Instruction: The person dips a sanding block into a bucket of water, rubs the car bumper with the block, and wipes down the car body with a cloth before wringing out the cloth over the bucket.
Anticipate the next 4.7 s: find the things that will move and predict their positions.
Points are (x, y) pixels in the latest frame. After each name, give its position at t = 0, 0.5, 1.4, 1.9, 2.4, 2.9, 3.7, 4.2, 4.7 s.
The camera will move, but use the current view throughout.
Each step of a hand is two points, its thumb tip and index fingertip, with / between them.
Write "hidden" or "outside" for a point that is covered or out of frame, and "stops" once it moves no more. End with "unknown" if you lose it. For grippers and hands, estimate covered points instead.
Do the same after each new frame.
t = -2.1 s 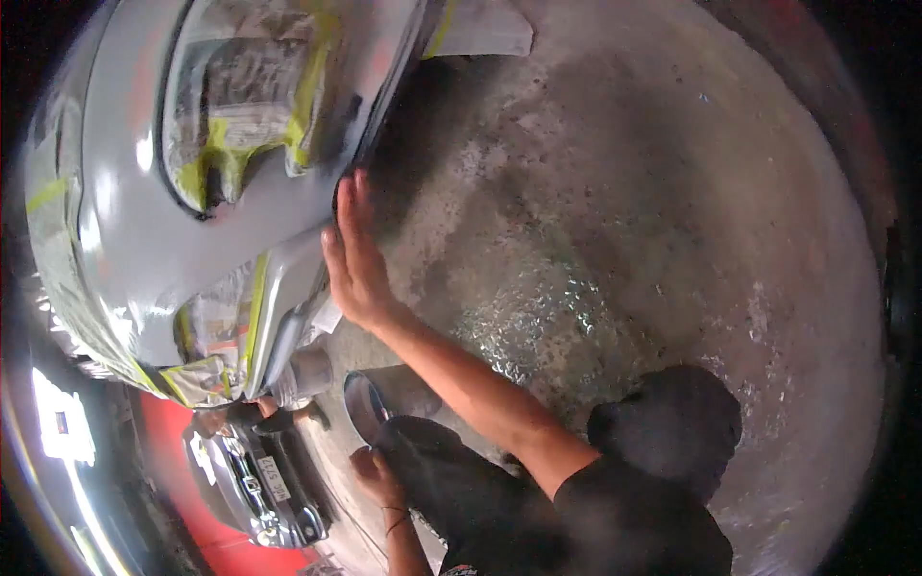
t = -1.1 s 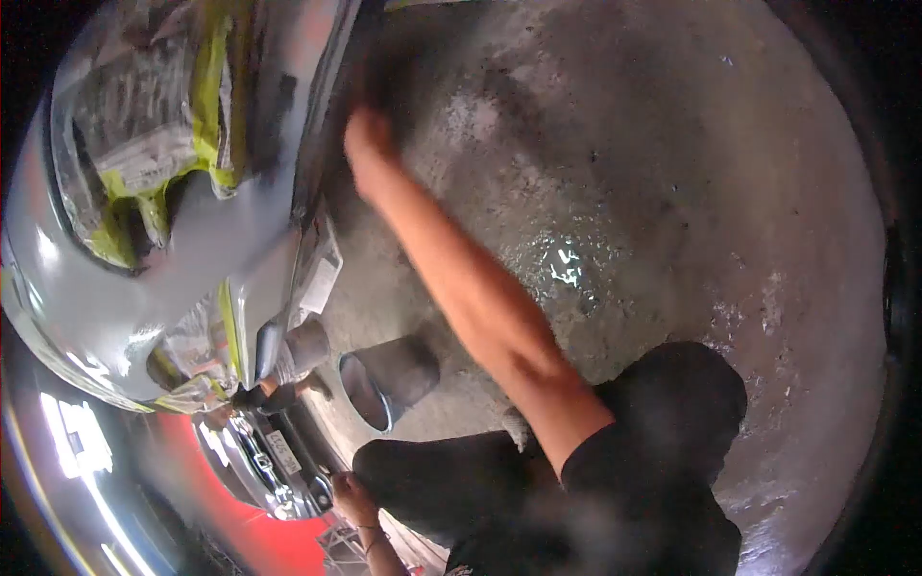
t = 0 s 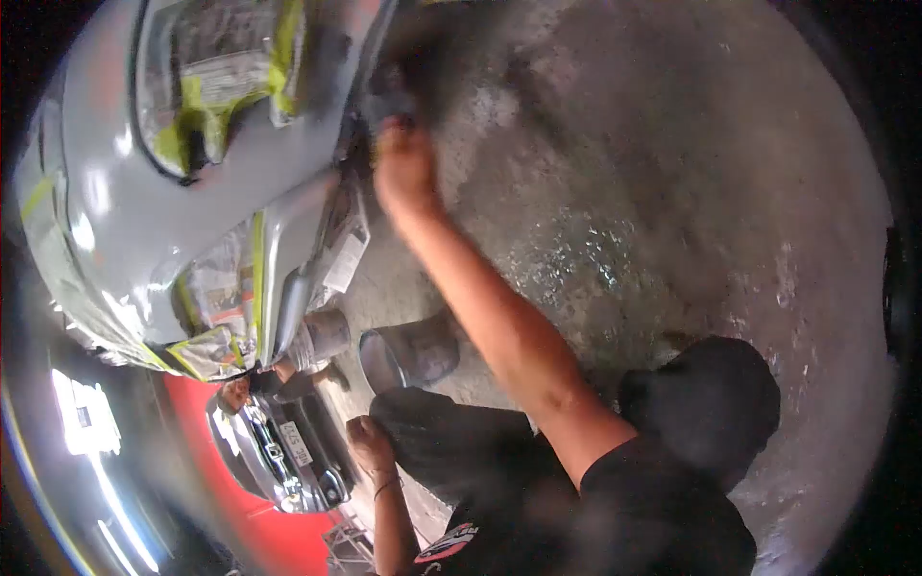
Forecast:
dark sanding block with yellow core: (389, 111) (409, 118) (397, 116) (450, 117) (504, 121) (554, 129) (449, 290) (406, 356) (406, 356)
pink cloth: hidden hidden hidden hidden hidden hidden (349, 410) (310, 387) (282, 336)
left hand: (363, 419)/(365, 422) (113, 329)/(107, 331) (89, 166)/(77, 146) (89, 174)/(79, 156) (92, 167)/(78, 147) (161, 273)/(150, 276) (317, 396)/(316, 376) (307, 372)/(312, 343) (281, 417)/(255, 389)
right hand: (403, 112)/(422, 87) (376, 95)/(373, 86) outside outside outside (469, 149)/(476, 132) (315, 389)/(323, 389) (232, 330)/(237, 370) (252, 309)/(253, 313)

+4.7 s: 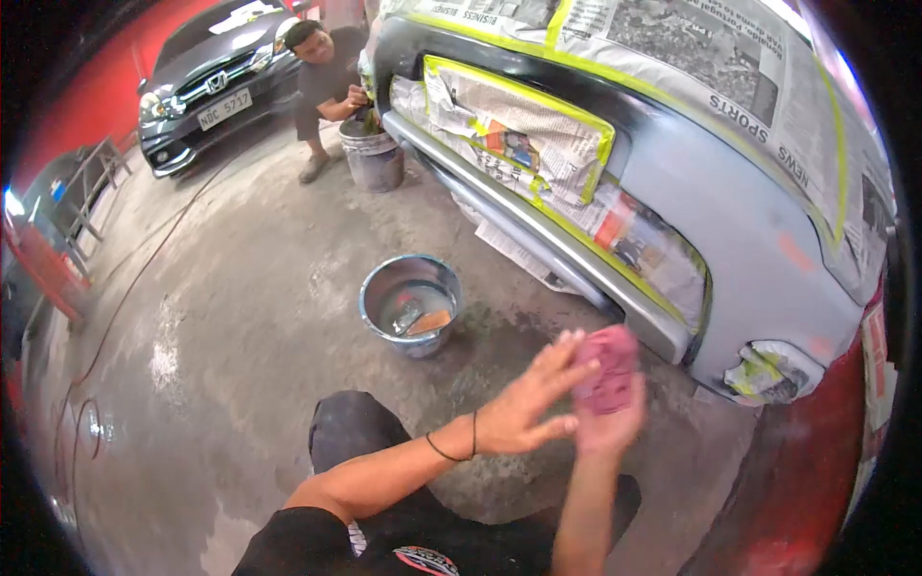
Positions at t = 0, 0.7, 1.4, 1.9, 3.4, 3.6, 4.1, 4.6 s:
pink cloth: (606, 369) (703, 153) (486, 64) hidden (723, 206) (649, 192) (598, 180) (597, 166)
left hand: (573, 404)/(587, 358) (560, 428)/(564, 422) (512, 394)/(514, 391) (510, 379)/(511, 379) (491, 318)/(490, 317) (491, 324)/(489, 321) (498, 333)/(493, 331) (502, 336)/(495, 334)
right hand: (651, 373)/(628, 340) (701, 187)/(693, 143) (499, 83)/(472, 60) (410, 53)/(414, 53) (728, 214)/(733, 189) (645, 192)/(649, 159) (594, 187)/(591, 155) (606, 167)/(594, 137)

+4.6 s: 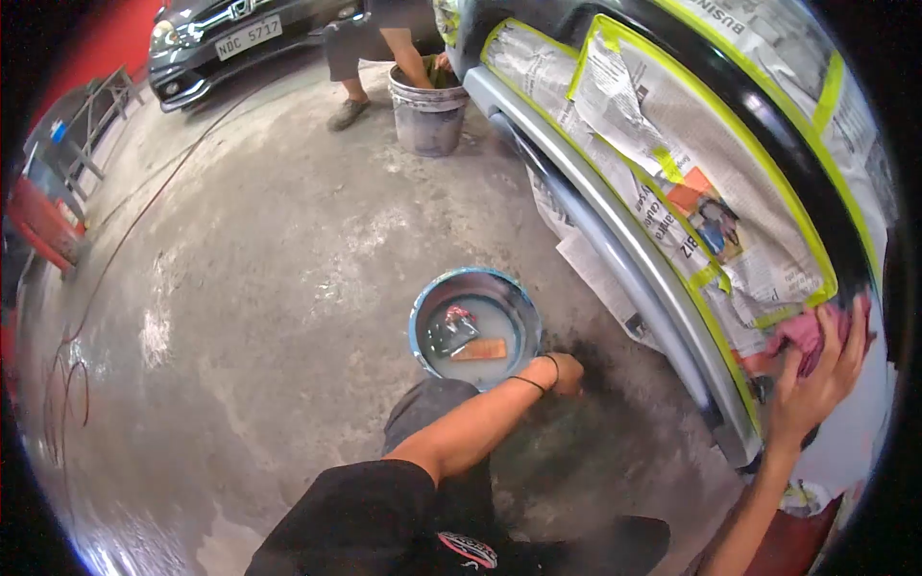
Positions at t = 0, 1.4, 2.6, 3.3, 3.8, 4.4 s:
pink cloth: (812, 334) (832, 474) (824, 423) (763, 490) (560, 448) hidden
left hand: (577, 397)/(565, 387) (581, 404)/(577, 394) (581, 416)/(580, 401) (556, 330)/(563, 310) (637, 394)/(639, 382) (540, 409)/(529, 396)

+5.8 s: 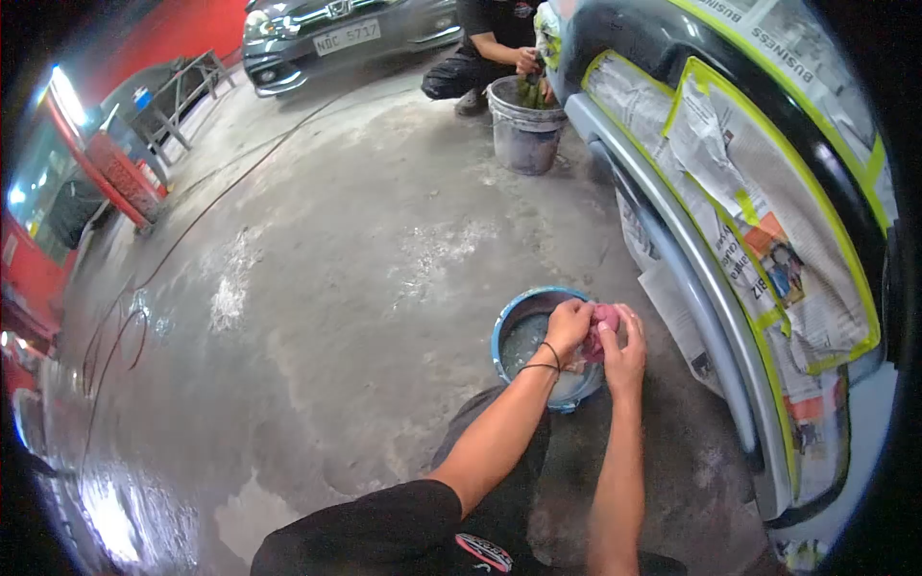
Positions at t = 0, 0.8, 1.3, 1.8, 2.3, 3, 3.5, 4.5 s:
pink cloth: (601, 330) (640, 421) (654, 464) (672, 458) hidden hidden hidden (661, 459)
left hand: (592, 302)/(591, 315) (645, 465)/(655, 448) (655, 453)/(654, 448) (672, 459)/(690, 442) (595, 504)/(600, 492) (667, 505)/(696, 503) (619, 475)/(620, 467) (665, 460)/(666, 452)
right hand: (604, 327)/(626, 304) (666, 444)/(653, 436) (658, 472)/(667, 458) (672, 467)/(678, 460) (597, 513)/(599, 513) (660, 518)/(664, 529) (632, 484)/(639, 477) (665, 462)/(660, 453)

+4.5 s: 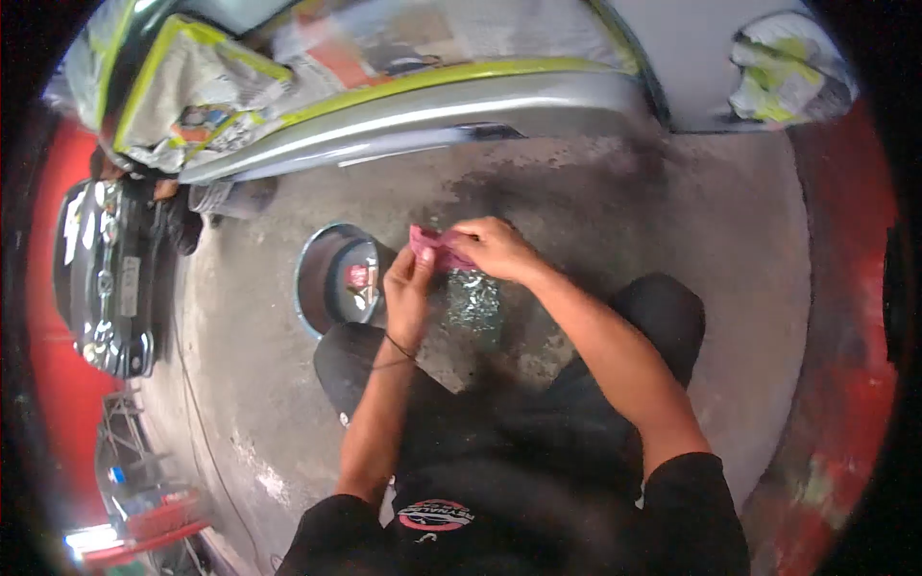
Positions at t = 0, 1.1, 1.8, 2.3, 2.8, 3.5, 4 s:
pink cloth: (444, 249) (245, 273) (553, 125) (566, 121) (404, 174) (303, 178) (241, 186)
left hand: (432, 251)/(438, 239) (259, 274)/(258, 248) (587, 164)/(592, 131) (572, 171)/(603, 146) (419, 200)/(436, 167) (317, 151)/(276, 168) (233, 160)/(238, 161)
right hand: (455, 244)/(449, 242) (451, 306)/(443, 298) (449, 343)/(448, 334) (463, 361)/(451, 343) (481, 341)/(472, 318) (539, 181)/(535, 170) (556, 105)/(593, 126)

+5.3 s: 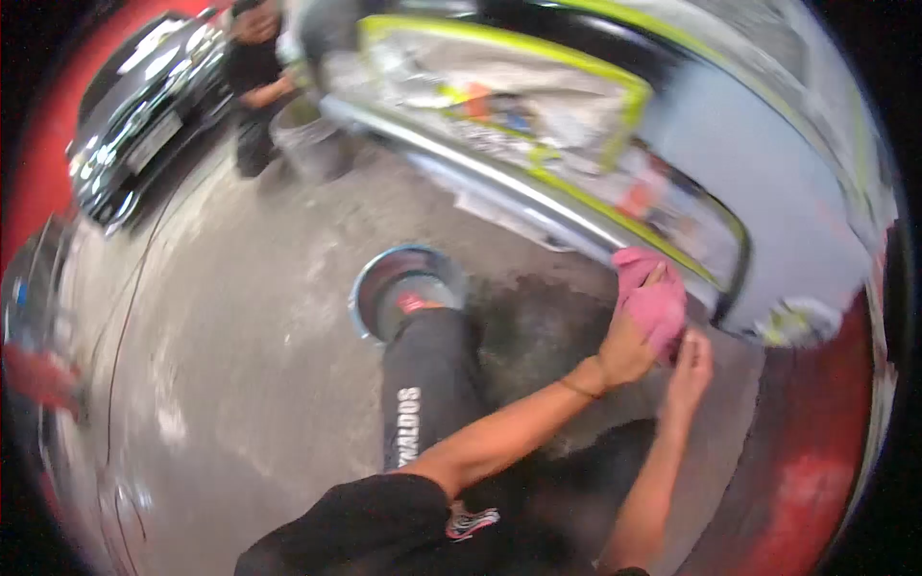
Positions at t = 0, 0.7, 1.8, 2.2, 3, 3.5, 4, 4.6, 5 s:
pink cloth: (651, 298) (766, 213) (776, 238) (692, 125) (852, 274) (842, 280) (749, 188) (673, 361) (638, 345)
left hand: (672, 327)/(676, 293) (468, 575)/(497, 569) (565, 487)/(569, 498) (474, 420)/(552, 439) (475, 380)/(495, 384) (468, 383)/(478, 387) (513, 369)/(514, 380) (585, 349)/(591, 345) (644, 356)/(645, 351)
right hand: (692, 333)/(682, 334) (699, 248)/(717, 239) (770, 283)/(790, 231) (690, 163)/(699, 113) (849, 260)/(858, 251) (827, 282)/(827, 285) (742, 207)/(781, 197) (652, 373)/(657, 364) (686, 371)/(685, 362)

